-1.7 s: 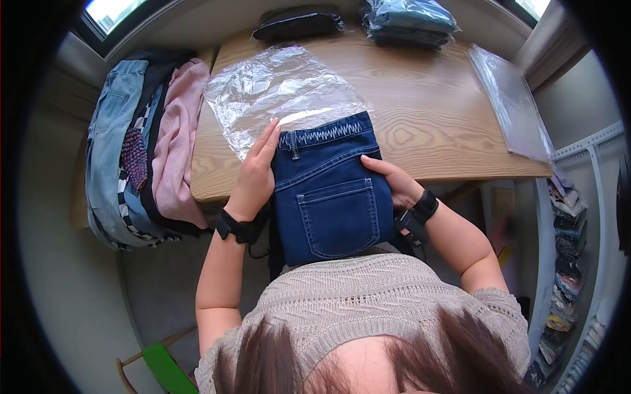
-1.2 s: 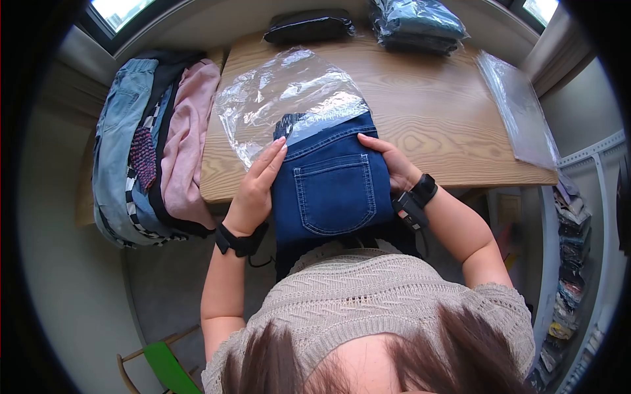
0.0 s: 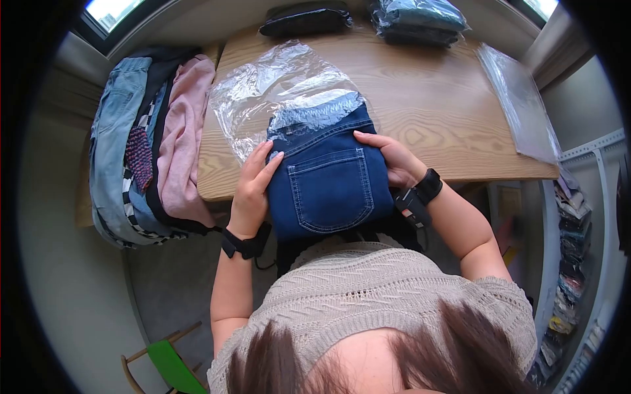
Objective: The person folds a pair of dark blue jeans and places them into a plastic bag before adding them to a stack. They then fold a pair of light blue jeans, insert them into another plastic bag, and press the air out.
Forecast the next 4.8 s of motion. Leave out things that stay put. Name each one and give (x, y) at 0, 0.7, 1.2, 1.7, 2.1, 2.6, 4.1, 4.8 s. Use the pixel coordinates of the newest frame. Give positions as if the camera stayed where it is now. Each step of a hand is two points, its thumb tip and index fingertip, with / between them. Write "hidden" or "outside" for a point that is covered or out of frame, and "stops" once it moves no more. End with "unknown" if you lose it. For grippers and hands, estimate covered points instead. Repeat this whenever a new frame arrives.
dark blue jeans: (327, 167) (419, 159) (325, 90) (339, 140) (365, 161) (372, 181) (324, 185) (309, 174)
clear plastic bag: (283, 96) (281, 117) (281, 117) (281, 117) (281, 117) (281, 117) (275, 96) (271, 92)
left hand: (268, 174)/(283, 153) (280, 171)/(273, 140) (368, 195)/(295, 101) (265, 166)/(268, 131) (319, 178)/(294, 119) (313, 141)/(310, 117) (261, 175)/(262, 147) (255, 181)/(246, 156)
right hand: (356, 133)/(339, 144) (477, 135)/(449, 132) (326, 187)/(347, 111) (417, 153)/(475, 89) (423, 128)/(401, 122) (426, 163)/(398, 146) (356, 136)/(331, 151) (331, 122)/(316, 139)

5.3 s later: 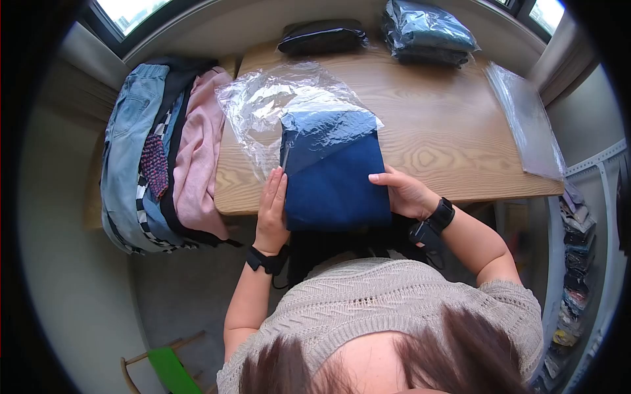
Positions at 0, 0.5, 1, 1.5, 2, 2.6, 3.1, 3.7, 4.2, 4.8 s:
dark blue jeans: (333, 169) (316, 139) (318, 127) (327, 117) (295, 93) (287, 109) (296, 111) (315, 138) (316, 151) (321, 159)
clear plastic bag: (294, 113) (284, 118) (304, 118) (325, 127) (303, 123) (305, 151) (314, 156) (327, 182) (316, 151) (321, 157)
left hand: (288, 200)/(284, 174) (276, 202)/(285, 169) (299, 197)/(311, 168) (306, 211)/(300, 191) (298, 213)/(287, 196) (241, 232)/(245, 217) (254, 180)/(256, 194) (264, 215)/(272, 202) (256, 199)/(268, 208) (255, 193)/(267, 213)
right hand: (370, 175)/(357, 168) (344, 144)/(339, 133) (338, 130)/(343, 118) (342, 137)/(329, 138) (303, 111)/(298, 114) (383, 194)/(383, 206) (383, 146)/(384, 155) (409, 185)/(385, 172) (401, 164)/(393, 172) (390, 166)/(392, 149)

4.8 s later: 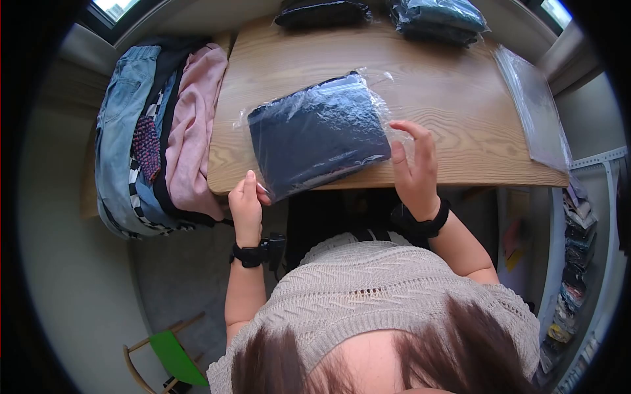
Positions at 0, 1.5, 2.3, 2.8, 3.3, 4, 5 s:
dark blue jeans: (317, 134) (309, 119) (306, 119) (305, 116) (313, 117) (307, 117) (339, 109)
clear plastic bag: (317, 132) (310, 121) (307, 120) (306, 118) (316, 118) (312, 114) (337, 107)
left hand: (248, 171)/(261, 192) (306, 168)/(309, 131) (298, 171)/(297, 133) unknown
right hand: (393, 143)/(396, 126) (353, 145)/(335, 127) (354, 143)/(337, 125) (354, 143)/(336, 125) (393, 141)/(378, 129) (421, 116)/(391, 95) (404, 102)/(395, 106)

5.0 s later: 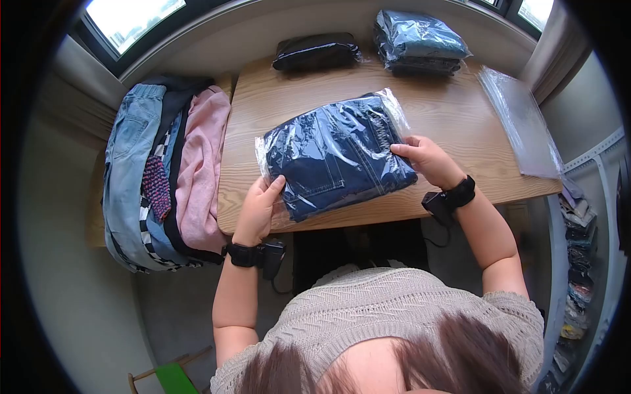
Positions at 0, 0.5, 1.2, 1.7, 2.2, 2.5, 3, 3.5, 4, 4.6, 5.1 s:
dark blue jeans: (337, 156) (369, 174) (373, 177) (421, 118) (428, 22) (422, 20) stops
clear plastic bag: (335, 154) (367, 174) (371, 178) (417, 123) (426, 21) (420, 19) stops
light blue jeans: (128, 169) (128, 169) (128, 169) (128, 169) (128, 169) (128, 169) (128, 169) (128, 169) (126, 175) (156, 189) (205, 193)
left hand: (281, 177)/(287, 172) (330, 196)/(318, 176) (331, 196)/(333, 189) (281, 190)/(278, 185) (291, 196)/(285, 188) (290, 198)/(285, 190) (291, 196)/(286, 190) (147, 192)/(141, 186) (123, 195)/(124, 192) (232, 108)/(243, 99) (297, 184)/(308, 179)
right hand: (394, 144)/(387, 147) (452, 183)/(451, 172) (413, 184)/(392, 180) (481, 120)/(460, 111) (442, 19)/(434, 21) (437, 21)/(429, 28) (419, 54)/(416, 59) (357, 111)/(349, 123) (356, 111)/(346, 122) (345, 120)/(335, 133) (316, 171)/(303, 165)

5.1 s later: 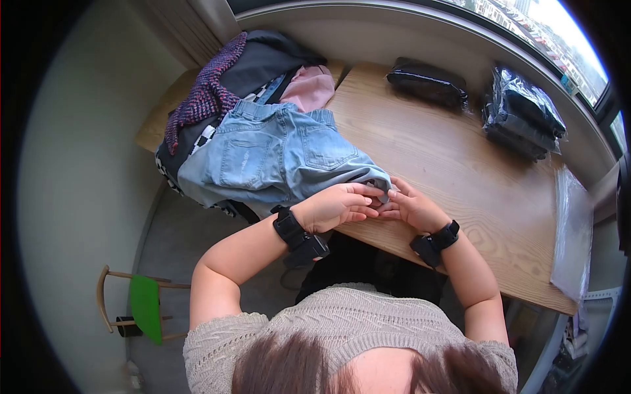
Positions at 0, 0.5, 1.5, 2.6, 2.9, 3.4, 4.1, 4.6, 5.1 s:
light blue jeans: (276, 158) (287, 161) (227, 160) (221, 266) (244, 266) (258, 231) (254, 219) (191, 164) (170, 130)
left hand: (370, 195)/(380, 196) (233, 119)/(219, 117) (80, 159)/(83, 131) (89, 287)/(89, 276) (119, 245)/(132, 240) (183, 217)/(199, 183) (196, 217)/(191, 204) (69, 126)/(74, 95) unknown
right hand: (390, 193)/(379, 180) (391, 190)/(380, 183) (344, 165)/(343, 137) (205, 312)/(204, 306) (178, 282)/(165, 272) (202, 230)/(189, 217) (236, 228)/(224, 205) (273, 256)/(263, 239) (310, 263)/(308, 256)

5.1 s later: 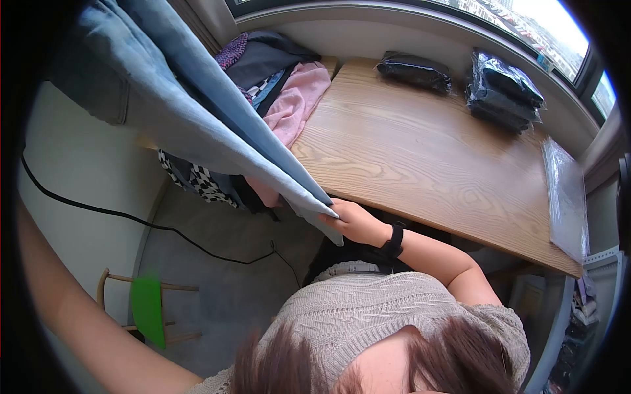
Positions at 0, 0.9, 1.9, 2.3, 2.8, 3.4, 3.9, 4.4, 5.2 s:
light blue jeans: (187, 108) (435, 177) (429, 176) (425, 171) (435, 174) (424, 170) (426, 168) (423, 165) (438, 174)
right hand: (322, 221)/(319, 217) (541, 208)/(544, 202) (559, 205)/(562, 203) (424, 232)/(416, 197) (443, 215)/(441, 197) (476, 212)/(476, 207) (474, 200)/(476, 198) (428, 173)/(434, 184) (497, 219)/(500, 226)

